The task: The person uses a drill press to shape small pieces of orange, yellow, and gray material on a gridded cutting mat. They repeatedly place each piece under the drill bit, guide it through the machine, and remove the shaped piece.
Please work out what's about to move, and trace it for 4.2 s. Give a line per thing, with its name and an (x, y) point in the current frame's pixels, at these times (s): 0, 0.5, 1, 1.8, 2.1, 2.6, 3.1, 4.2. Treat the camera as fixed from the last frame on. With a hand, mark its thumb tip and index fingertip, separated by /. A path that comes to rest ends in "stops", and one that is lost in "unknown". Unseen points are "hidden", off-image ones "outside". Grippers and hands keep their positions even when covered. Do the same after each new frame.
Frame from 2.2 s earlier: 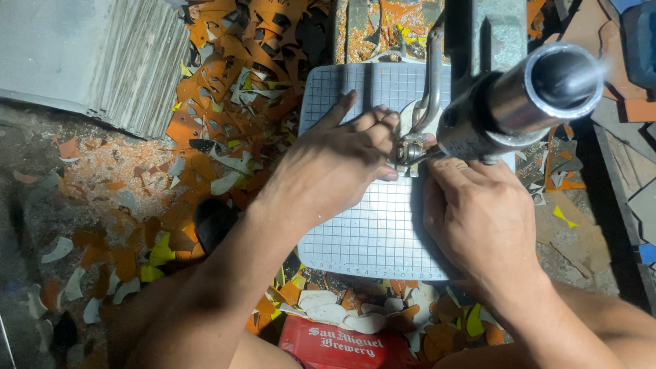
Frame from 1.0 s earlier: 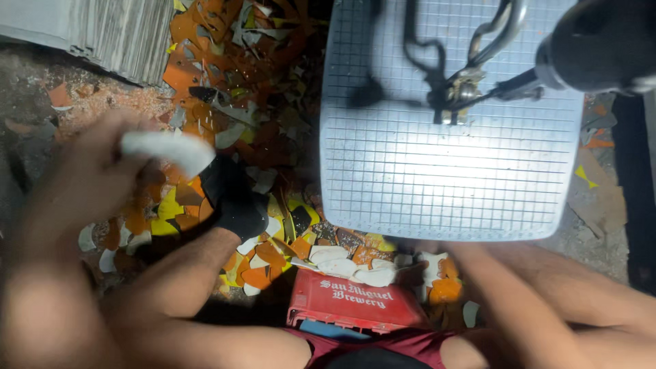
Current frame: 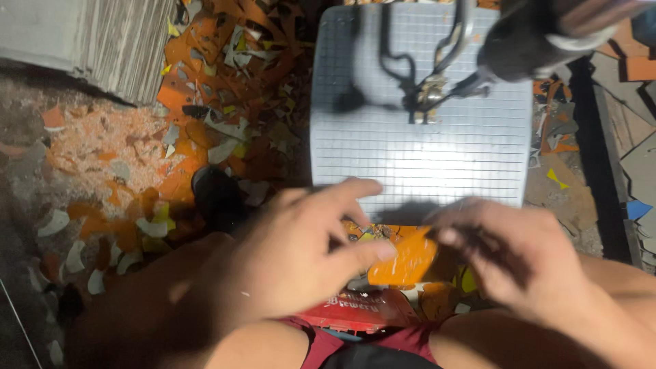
orange curved piece: (404, 256) (418, 181) (430, 167) (448, 149) (443, 149) (445, 148) (438, 145) (440, 121)
left hand: (380, 250)/(375, 194) (412, 239)/(388, 170) (452, 221)/(400, 166) (475, 196)/(416, 159) (474, 191)/(415, 157) (474, 189)/(418, 151) (453, 186)/(409, 133) (430, 171)/(406, 117)
right hand: (449, 245)/(434, 221) (468, 218)/(441, 177) (488, 201)/(456, 163) (488, 170)/(471, 145) (483, 167)/(470, 145) (502, 168)/(468, 138) (485, 160)/(463, 135) (471, 146)/(462, 122)

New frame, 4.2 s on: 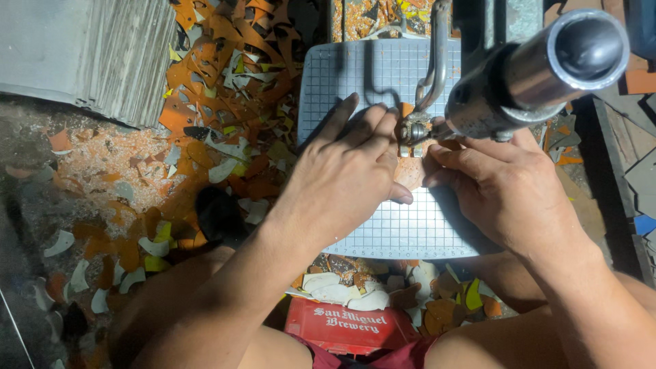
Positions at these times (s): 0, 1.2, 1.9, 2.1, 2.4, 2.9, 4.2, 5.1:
orange curved piece: (412, 156) (412, 151) (416, 145) (415, 144) (410, 150) (414, 149) (399, 145) (400, 146)
left hand: (404, 205)/(380, 151) (380, 172)/(381, 155) (387, 167)/(381, 151) (391, 171)/(377, 149) (364, 181)/(354, 151) (396, 189)/(380, 158) (399, 185)/(383, 178) (392, 194)/(374, 171)
right hand: (446, 178)/(435, 155) (446, 173)/(440, 151) (447, 166)/(442, 151) (439, 174)/(442, 151) (470, 204)/(473, 164) (441, 186)/(440, 156) (460, 157)/(432, 128) (452, 173)/(440, 150)

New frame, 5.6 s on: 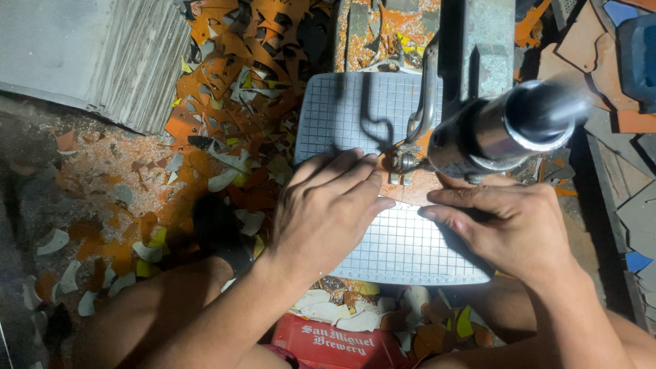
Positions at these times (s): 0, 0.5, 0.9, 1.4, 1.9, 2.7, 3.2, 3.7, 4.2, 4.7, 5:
orange curved piece: (410, 176) (419, 186) (416, 189) (411, 177) (411, 161) (416, 138) (394, 102) (371, 117) (294, 144) (282, 199) (485, 317)
rounded orange offcut: hidden hidden hidden hidden hidden hidden (426, 129) (437, 139) (482, 163) (519, 183) (535, 340)
left hand: (389, 205)/(378, 174) (364, 180)/(377, 172) (362, 177)/(379, 171) (366, 184)/(378, 171) (388, 189)/(385, 179) (369, 151)/(380, 160) (351, 111)/(362, 124) (351, 124)/(335, 81) (266, 151)/(277, 135) (251, 202)/(279, 179) (452, 319)/(448, 261)
right hand: (438, 215)/(436, 192) (437, 236)/(436, 210) (433, 244)/(436, 218) (433, 212)/(438, 183) (436, 192)/(440, 168) (425, 182)/(434, 168) (446, 162)/(448, 144) (478, 167)/(486, 148) (475, 168)/(484, 155) (537, 183)/(539, 168) (462, 324)/(445, 311)

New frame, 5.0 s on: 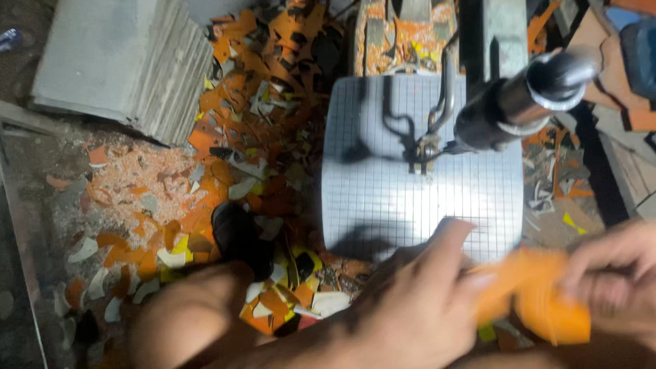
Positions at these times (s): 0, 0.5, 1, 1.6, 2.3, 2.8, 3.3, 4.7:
orange flared piece: hidden hidden hidden (435, 226) (423, 212) (423, 200) (413, 197) (407, 188)
left hand: (474, 283)/(466, 235) (366, 304)/(353, 298) (344, 313)/(315, 307) (380, 259)/(366, 257) (416, 254)/(403, 234) (410, 246)/(403, 208) (382, 227)/(391, 205) (377, 217)/(385, 198)
right hand: (482, 300)/(464, 290) (494, 234)/(499, 230) (392, 278)/(393, 261) (462, 223)/(444, 200) (460, 277)/(438, 248) (425, 243)/(431, 208) (404, 238)/(419, 208) (395, 227)/(411, 199)

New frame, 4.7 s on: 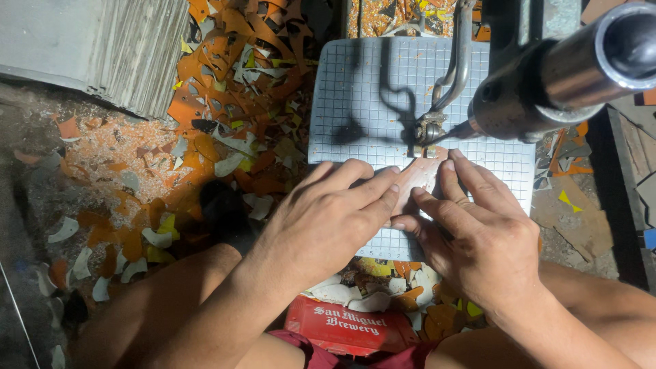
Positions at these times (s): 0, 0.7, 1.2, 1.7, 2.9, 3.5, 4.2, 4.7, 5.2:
orange flared piece: (418, 179) (422, 175) (429, 168) (435, 163) (432, 165) (430, 161) (434, 155) (433, 148) (433, 141)
left hand: (382, 214)/(392, 191) (389, 210)/(397, 180) (403, 209)/(405, 178) (420, 211)/(420, 176) (428, 216)/(394, 126) (417, 222)/(410, 124) (420, 213)/(411, 120) (422, 206)/(411, 108) (425, 202)/(406, 104)
right hand: (401, 222)/(422, 191) (432, 220)/(425, 186) (434, 209)/(435, 182) (445, 201)/(444, 170) (460, 201)/(459, 176) (427, 194)/(447, 180) (432, 185)/(451, 172) (440, 178)/(453, 162) (442, 174)/(457, 155)

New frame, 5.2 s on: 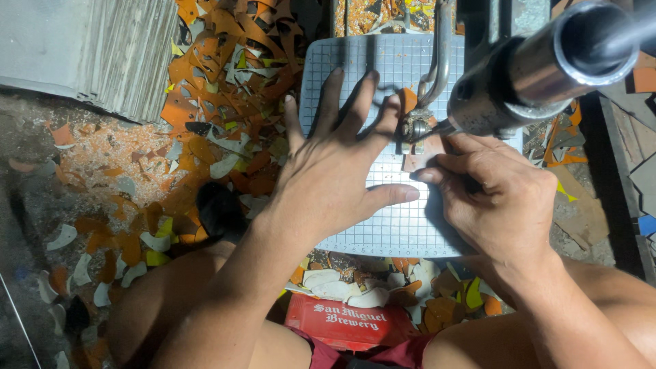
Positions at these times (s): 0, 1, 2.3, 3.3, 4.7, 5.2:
orange flared piece: (420, 139) (418, 122) (410, 100) (388, 74) hidden hidden
yellow flat piece: hidden hidden hidden hidden (411, 226) (401, 195)
left hand: (415, 200)/(393, 103) (411, 185)/(386, 99) (409, 173)/(378, 92) (357, 68)/(354, 47) (378, 283)/(381, 220) (385, 238)/(370, 179)
right hand: (430, 171)/(444, 152) (440, 155)/(446, 140) (439, 140)/(449, 114) (521, 90)/(528, 85) (436, 210)/(435, 183) (407, 233)/(416, 194)

